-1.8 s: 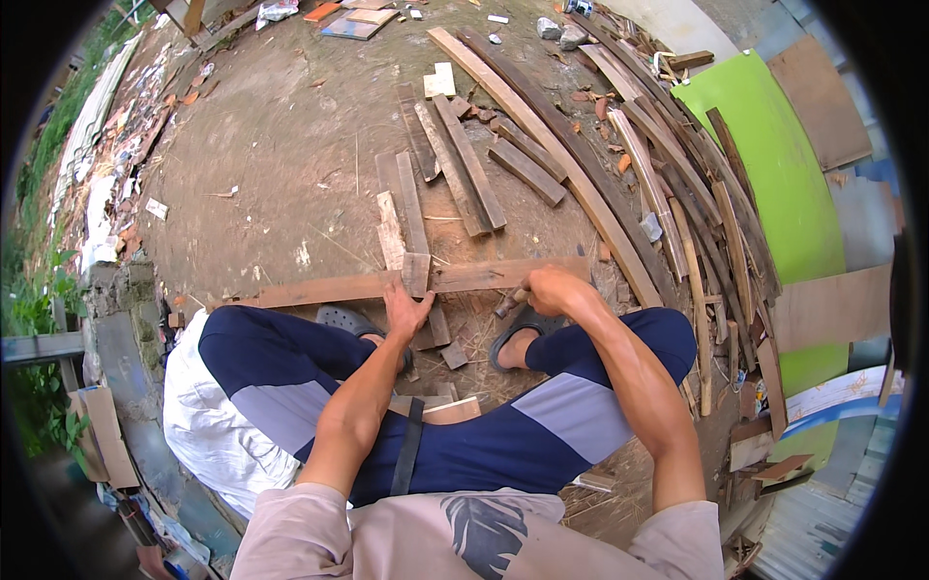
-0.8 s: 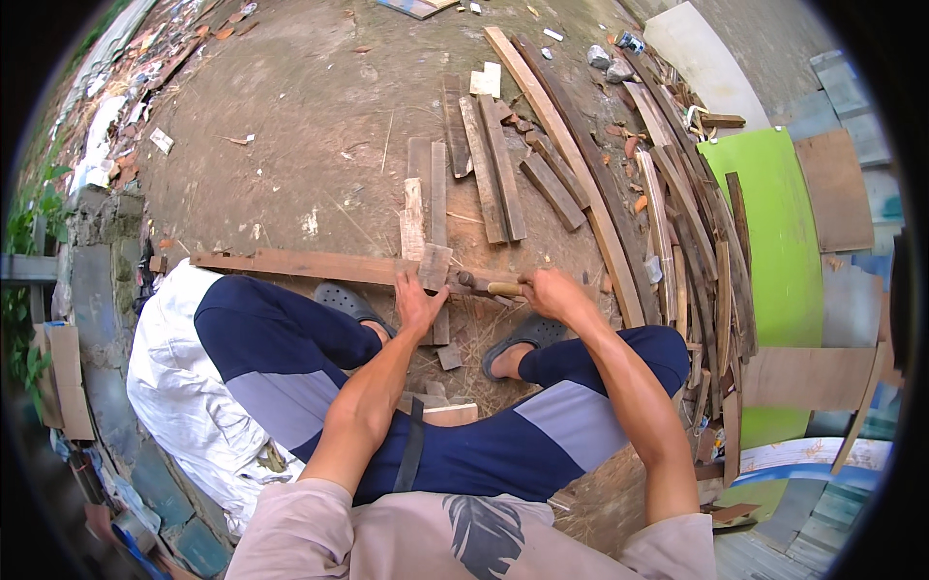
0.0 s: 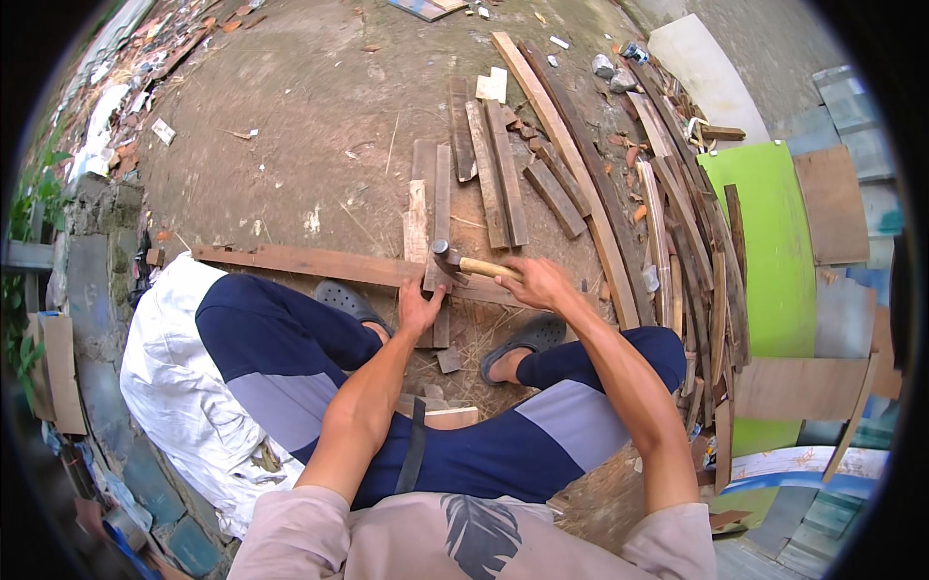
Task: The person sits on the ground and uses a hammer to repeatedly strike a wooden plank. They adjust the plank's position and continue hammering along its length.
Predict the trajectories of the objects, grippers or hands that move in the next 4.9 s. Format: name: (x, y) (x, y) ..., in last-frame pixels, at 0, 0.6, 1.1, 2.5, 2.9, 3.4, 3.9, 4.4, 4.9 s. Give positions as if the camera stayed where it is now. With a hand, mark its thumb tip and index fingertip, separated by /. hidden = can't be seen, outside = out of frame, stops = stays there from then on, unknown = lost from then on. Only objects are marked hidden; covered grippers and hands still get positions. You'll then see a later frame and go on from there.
claw hammer with wooden handle: (485, 268) (488, 273) (481, 274) (464, 271) (468, 274) (462, 270) (468, 274) (470, 283) (459, 279)
left hand: (445, 289)/(421, 269) (447, 297)/(415, 276) (443, 297)/(413, 278) (446, 296)/(419, 280) (443, 294)/(414, 278) (442, 297)/(414, 282) (432, 253)/(426, 229) (491, 297)/(485, 287) (482, 295)/(481, 286)
right hand: (500, 280)/(509, 271) (500, 283)/(505, 271) (493, 286)/(500, 272) (477, 280)/(489, 277) (481, 283)/(491, 276) (474, 281)/(487, 273) (485, 261)/(505, 282) (578, 283)/(546, 277) (598, 252)/(578, 227)

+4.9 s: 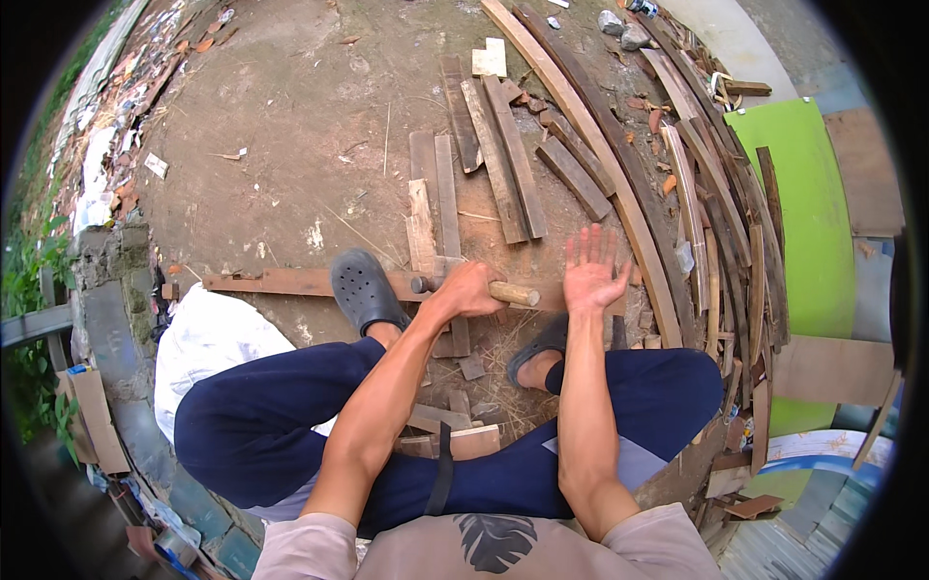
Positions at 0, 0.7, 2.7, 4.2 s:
claw hammer with wooden handle: (472, 289) (392, 272) (573, 334) (594, 289)
left hand: (498, 304)/(496, 293) (418, 270)/(414, 276) (513, 320)/(512, 291) (484, 323)/(490, 266)
right hand: (623, 250)/(599, 219) (449, 233)/(437, 207) (579, 354)/(586, 368) (592, 302)/(601, 280)

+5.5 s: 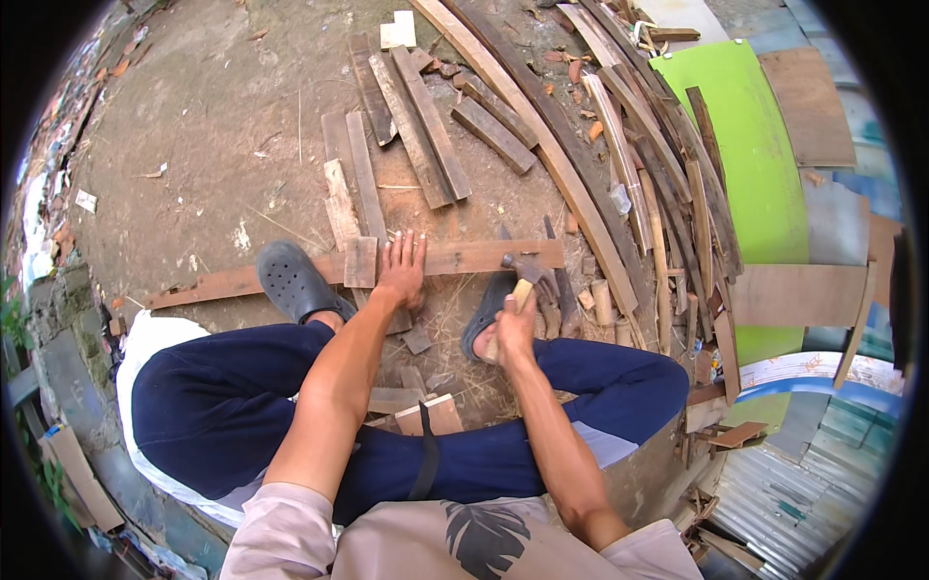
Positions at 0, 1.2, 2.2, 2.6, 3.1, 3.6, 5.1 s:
claw hammer with wooden handle: (520, 296) (496, 305) (494, 282) (475, 285) (519, 249) (513, 244) (506, 272)
small rectangular wooden block: (360, 262) (360, 262) (360, 262) (360, 262) (360, 262) (360, 262) (438, 255)
left hand: (412, 294)/(419, 237) (417, 297)/(422, 236) (410, 296)/(418, 238) (409, 294)/(415, 238) (427, 300)/(418, 236) (443, 270)/(431, 233) (460, 282)/(413, 241)
right hand: (501, 297)/(513, 287) (504, 321)/(499, 293) (503, 300)/(493, 279) (483, 305)/(472, 281) (519, 261)/(518, 251) (510, 248)/(507, 249) (520, 298)/(520, 270)

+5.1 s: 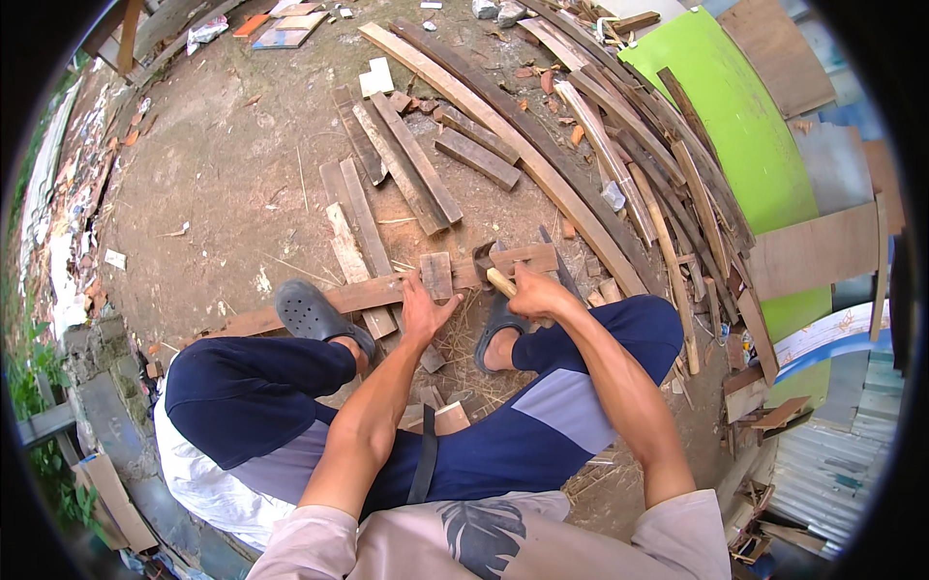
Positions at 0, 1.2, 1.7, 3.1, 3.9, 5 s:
claw hammer with wooden handle: (501, 281) (493, 272) (495, 269) (480, 264) (437, 253) (575, 245)
small rectangular wooden block: (436, 275) (435, 277) (438, 278) (436, 278) (441, 279) (440, 327)
left hand: (462, 299)/(414, 267) (445, 310)/(413, 249) (442, 309)/(416, 249) (446, 304)/(413, 254) (432, 294)/(413, 270) (475, 286)/(464, 245)
right hand: (517, 304)/(515, 278) (508, 287)/(520, 275) (505, 284)/(512, 273) (487, 272)/(503, 263) (434, 254)/(486, 268) (582, 265)/(604, 265)

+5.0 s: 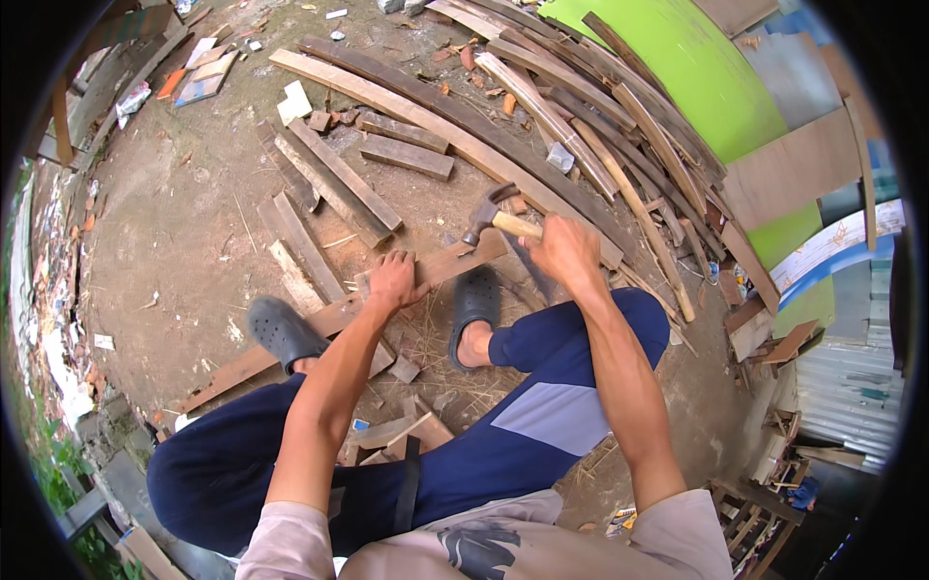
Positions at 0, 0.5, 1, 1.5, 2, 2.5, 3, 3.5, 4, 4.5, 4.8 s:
claw hammer with wooden handle: (514, 225) (508, 219) (502, 201) (508, 249) (501, 253) (490, 212) (484, 229) (486, 258) (483, 272) (497, 243) (491, 247)
long reddish-brown plank: (345, 312) (351, 310) (346, 307) (341, 313) (332, 303) (328, 310) (327, 312) (326, 310) (325, 308) (328, 299) (326, 308)
left hand: (429, 288)/(410, 250) (445, 298)/(416, 268) (418, 281)/(399, 257) (405, 290)/(385, 271) (400, 270)/(376, 261) (410, 282)/(376, 265) (415, 297)/(384, 273) (411, 289)/(381, 268) (406, 290)/(382, 262) (384, 280)/(389, 256) (388, 298)/(382, 273)
right hand: (525, 245)/(551, 239) (521, 238)/(542, 226) (516, 229)/(537, 216) (519, 272)/(534, 264) (503, 282)/(518, 271) (476, 236)/(492, 231) (473, 258)/(492, 261) (480, 282)/(498, 284) (484, 296)/(503, 298) (490, 266)/(505, 278) (481, 269)/(502, 274)

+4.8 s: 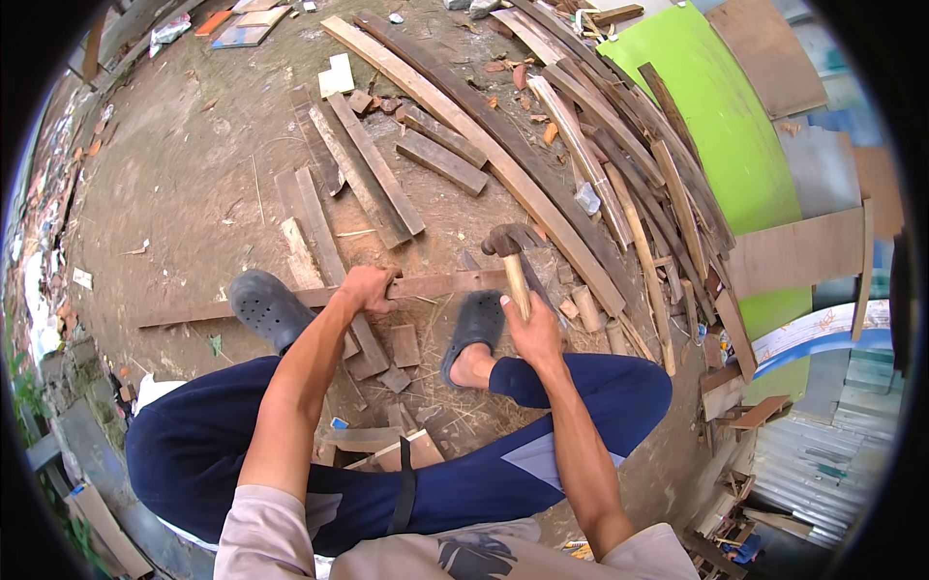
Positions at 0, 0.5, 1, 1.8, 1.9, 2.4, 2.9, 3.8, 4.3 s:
claw hammer with wooden handle: (517, 278) (514, 279) (502, 283) (493, 286) (491, 273) (478, 285) (480, 288) (548, 268) (514, 238)
left hand: (395, 303)/(393, 276) (397, 316)/(389, 295) (394, 319)/(391, 296) (391, 324)/(394, 300) (390, 326)/(393, 301) (393, 323)/(393, 302) (393, 325)/(396, 303) (380, 312)/(367, 272) (388, 279)/(368, 277)
right hand: (504, 298)/(521, 306) (515, 292)/(523, 285) (520, 288)/(525, 277) (515, 293)/(517, 282) (511, 289)/(513, 279) (502, 287)/(502, 286) (507, 295)/(507, 295) (544, 301)/(570, 306) (515, 254)/(532, 264)

